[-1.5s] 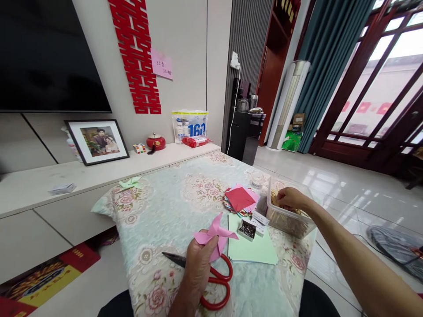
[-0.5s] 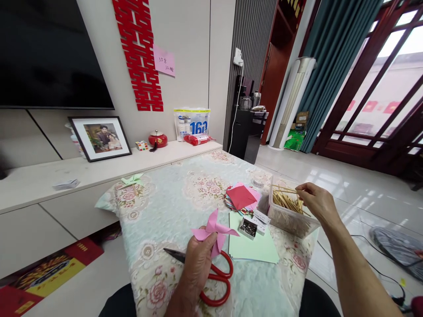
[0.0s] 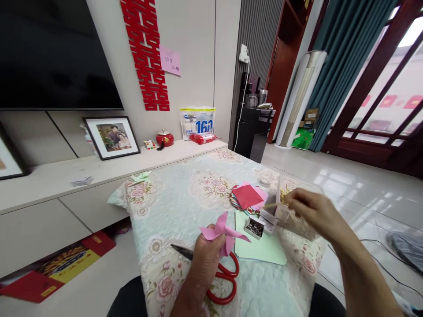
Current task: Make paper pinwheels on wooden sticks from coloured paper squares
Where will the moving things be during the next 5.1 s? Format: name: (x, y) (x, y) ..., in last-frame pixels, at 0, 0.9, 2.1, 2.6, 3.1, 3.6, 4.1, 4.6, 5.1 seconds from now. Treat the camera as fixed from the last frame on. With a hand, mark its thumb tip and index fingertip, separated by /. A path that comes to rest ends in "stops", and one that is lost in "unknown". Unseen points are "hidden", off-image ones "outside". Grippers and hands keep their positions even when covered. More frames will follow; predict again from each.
pink paper pinwheel: (223, 233) (224, 232) (223, 267) (223, 267) (222, 274) (235, 267) (226, 256) (233, 250) (233, 248)
wooden stick: (273, 205) hidden (225, 223) (224, 222) (223, 233) (216, 231) (223, 231) (226, 237) (227, 237)
left hand: (227, 234)/(223, 232) (227, 234)/(225, 236) (207, 229)/(221, 241) (213, 232)/(225, 237) (209, 227)/(212, 224) (218, 231)/(218, 225) (224, 236)/(227, 232) (228, 237)/(230, 237) (230, 237)/(230, 238)
right hand: (287, 200)/(286, 205) (225, 236)/(231, 239) (227, 264)/(226, 262) (224, 266)/(230, 268) (225, 271)/(227, 270) (238, 263)/(235, 262) (235, 247)/(229, 252) (238, 239)/(229, 241) (240, 237)/(230, 240)

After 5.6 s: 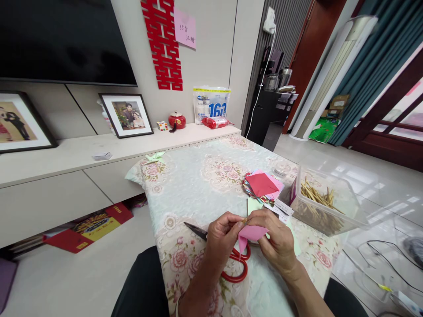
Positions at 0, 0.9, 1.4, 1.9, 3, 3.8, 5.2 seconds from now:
pink paper pinwheel: (250, 235) (250, 235) (250, 235) (251, 235) (250, 234) (249, 227) (250, 221)
wooden stick: (243, 221) (242, 222) (243, 222) (244, 222) (243, 224) hidden (246, 237)
left hand: (247, 223)/(246, 224) (245, 223)/(245, 226) (244, 224)/(246, 227) (243, 223)/(245, 226) (243, 224)/(246, 228) (244, 225)/(251, 225) (251, 232)/(248, 231)
right hand: (257, 225)/(246, 226) (257, 225)/(247, 228) (257, 226)/(247, 228) (257, 225)/(248, 228) (259, 224)/(246, 223) (256, 221)/(253, 207) (265, 213)/(256, 206)

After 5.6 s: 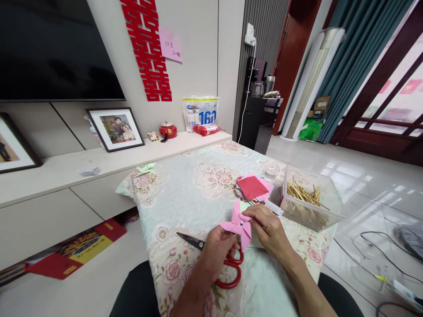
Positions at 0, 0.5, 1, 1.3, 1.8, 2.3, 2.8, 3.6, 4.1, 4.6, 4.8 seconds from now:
pink paper pinwheel: (240, 224) (226, 211) (222, 208) (207, 209) (211, 205) (181, 177) (162, 163) stops
wooden stick: (237, 241) (224, 234) (223, 232) (219, 224) (220, 221) (189, 190) (167, 170) stops
left hand: (241, 235)/(239, 235) (231, 226)/(226, 221) (229, 225)/(224, 218) (222, 222)/(219, 219) (220, 221)/(218, 216) (171, 208)/(171, 200) (167, 207)/(168, 199) (164, 205)/(168, 198) (169, 207)/(172, 199) stops
right hand: (253, 217)/(243, 216) (246, 217)/(239, 212) (243, 219)/(239, 216) (231, 228)/(227, 232) (223, 226)/(225, 236) (191, 193)/(192, 197) (168, 175)/(171, 174) stops

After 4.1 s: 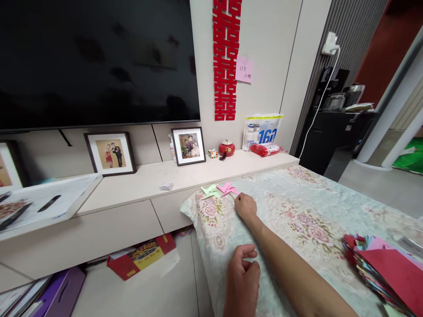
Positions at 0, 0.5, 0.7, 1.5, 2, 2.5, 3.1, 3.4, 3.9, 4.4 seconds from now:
red paper square: (396, 273) (396, 273) (396, 273) (396, 273) (396, 273) (397, 272) (376, 272) (386, 285) outside (400, 310)
left hand: (255, 266)/(254, 250) (257, 267)/(256, 251) (257, 268)/(256, 251) (265, 268)/(266, 260) (290, 281)/(289, 270) outside outside outside outside outside/(392, 275)
right hand: (235, 201)/(238, 200) (235, 200)/(239, 201) (236, 199)/(239, 201) outside/(312, 308) outside outside outside outside outside outside

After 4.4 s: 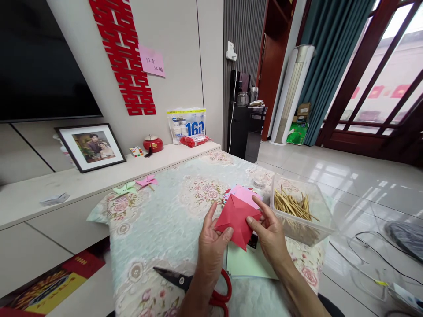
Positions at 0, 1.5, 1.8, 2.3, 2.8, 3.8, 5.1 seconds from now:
red paper square: (237, 220) (230, 233) (231, 236) (233, 246) (236, 235) (241, 232) (237, 230)
left hand: (234, 226)/(215, 202) (229, 226)/(228, 227) (231, 226)/(228, 226) (236, 231)/(237, 216) (225, 221)/(235, 219) (236, 232)/(234, 217) (229, 224)/(228, 222)
right hand: (248, 216)/(251, 197) (242, 227)/(240, 231) (239, 231)/(240, 238) (238, 240)/(231, 232) (247, 229)/(246, 231) (247, 222)/(243, 219) (240, 228)/(238, 233)

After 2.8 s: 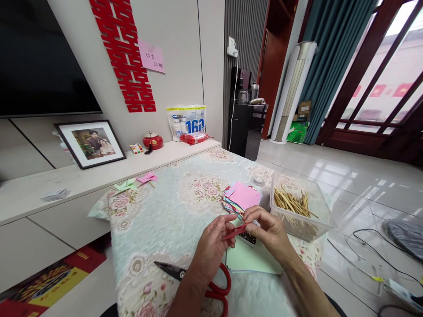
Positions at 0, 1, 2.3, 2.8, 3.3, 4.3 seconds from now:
red paper square: (236, 232) (241, 228) (236, 227) (232, 233) (230, 226) (239, 244)
left hand: (225, 217)/(236, 215) (236, 227)/(234, 213) (229, 220)/(228, 218) (233, 225)/(236, 224) (228, 220)/(228, 221) (240, 242)/(247, 233)
right hand: (247, 225)/(246, 226) (247, 218)/(243, 215) (240, 224)/(238, 229) (237, 228)/(238, 239) (238, 227)/(239, 237) (247, 224)/(240, 221)

